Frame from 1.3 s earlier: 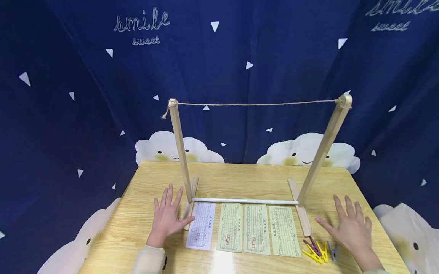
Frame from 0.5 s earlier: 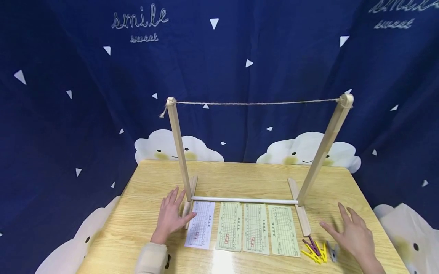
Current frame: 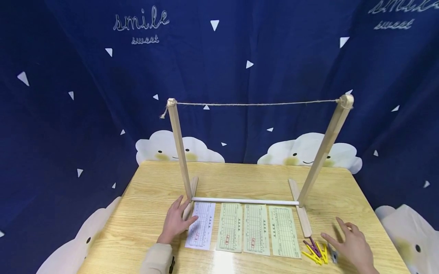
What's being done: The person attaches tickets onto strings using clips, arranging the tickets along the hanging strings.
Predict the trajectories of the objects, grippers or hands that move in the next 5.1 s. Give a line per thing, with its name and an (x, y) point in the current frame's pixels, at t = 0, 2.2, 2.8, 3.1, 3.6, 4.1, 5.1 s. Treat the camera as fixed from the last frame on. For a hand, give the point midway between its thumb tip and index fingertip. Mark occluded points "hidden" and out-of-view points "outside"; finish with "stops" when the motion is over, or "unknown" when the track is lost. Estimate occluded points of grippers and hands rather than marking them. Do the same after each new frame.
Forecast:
white paper ticket: (201, 225) (201, 225) (201, 233) (203, 231) (203, 229) (203, 229) (201, 212)
gray clip: (333, 254) (333, 254) (333, 255) (336, 253) (336, 249) (336, 241) (330, 224)
left hand: (195, 208) (202, 215) (199, 217) (198, 216) (197, 215) (199, 213) (199, 200)
right hand: (332, 226) (333, 247) (336, 248) (340, 245) (340, 241) (337, 232) (330, 215)

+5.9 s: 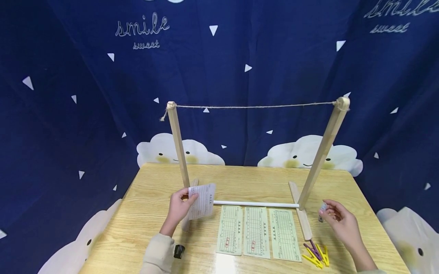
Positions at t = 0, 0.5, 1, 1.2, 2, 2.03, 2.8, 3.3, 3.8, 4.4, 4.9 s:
white paper ticket: (201, 201) (202, 196) (202, 191) (203, 191) (205, 184) (206, 183) (205, 170) (206, 164) (204, 158) (202, 153) (202, 147)
gray clip: (322, 212) (319, 204) (316, 194) (313, 189) (299, 172) (299, 171) (285, 155) (278, 143) (273, 128) (263, 116) (254, 108)
left hand: (199, 194) (199, 190) (198, 183) (198, 182) (199, 173) (199, 172) (198, 160) (197, 153) (196, 148) (192, 140) (191, 134)
right hand: (323, 206) (319, 199) (317, 190) (313, 186) (300, 169) (300, 168) (287, 152) (279, 140) (275, 125) (264, 111) (256, 103)

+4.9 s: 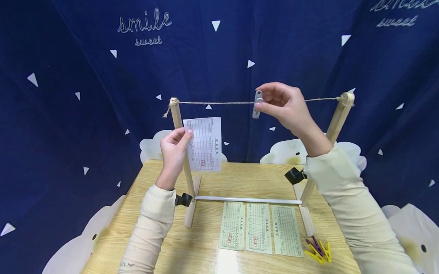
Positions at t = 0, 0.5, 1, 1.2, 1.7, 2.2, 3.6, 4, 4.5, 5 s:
white paper ticket: (204, 144) (206, 143) (205, 142) (204, 140) (203, 140) (203, 138) (203, 136) (201, 138) (201, 137) (199, 133)
gray clip: (257, 104) (242, 96) (229, 96) (224, 95) (213, 90) (205, 89) (198, 104) stops
left hand: (194, 131) (195, 128) (195, 126) (194, 124) (192, 122) (192, 121) (191, 120) (190, 120) (190, 120) (181, 133)
right hand: (259, 99) (243, 90) (229, 91) (223, 90) (212, 86) (205, 83) (199, 99) (196, 100) (196, 94) (203, 95)

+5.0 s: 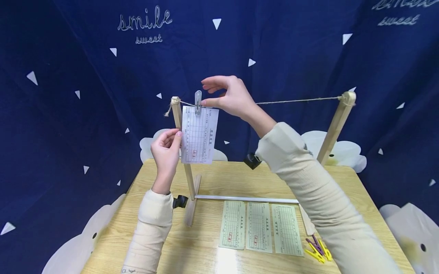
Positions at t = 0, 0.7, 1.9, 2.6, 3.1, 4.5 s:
left hand: (182, 132) (176, 153) (196, 173) (203, 179) (208, 184) (220, 198)
right hand: (204, 94) (218, 112) (252, 160) (266, 175) (277, 184) (303, 208)

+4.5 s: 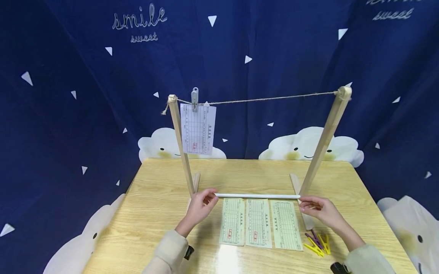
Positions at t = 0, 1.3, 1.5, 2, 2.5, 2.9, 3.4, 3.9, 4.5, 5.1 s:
pale green paper ticket: (233, 221) (233, 221) (233, 221) (233, 221) (233, 221) (233, 223) (234, 227) (233, 229) (232, 230) (231, 231)
left hand: (219, 195) (224, 201) (224, 202) (226, 205) (226, 208) (225, 209) (228, 208) (230, 210) (228, 214) (226, 211)
right hand: (301, 203) (311, 217) (310, 221) (309, 224) (316, 228) (321, 233) (322, 234) (321, 234) (324, 234) (332, 234)

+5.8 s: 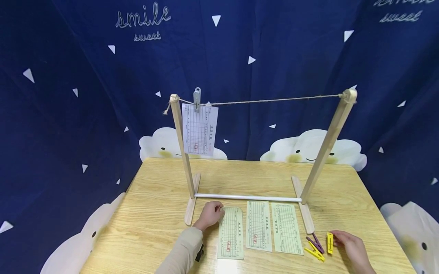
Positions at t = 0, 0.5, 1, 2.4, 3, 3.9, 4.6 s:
pale green paper ticket: (231, 232) (231, 231) (231, 230) (233, 220) (234, 216) (236, 209) (238, 200)
yellow clip: (330, 243) (329, 240) (328, 237) (317, 220) (313, 211) (305, 194) (301, 183)
left hand: (226, 210) (226, 209) (227, 210) (229, 205) (230, 199) (230, 190) (231, 183)
right hand: (333, 231) (327, 230) (326, 226) (318, 214) (312, 205) (305, 191) (301, 179)

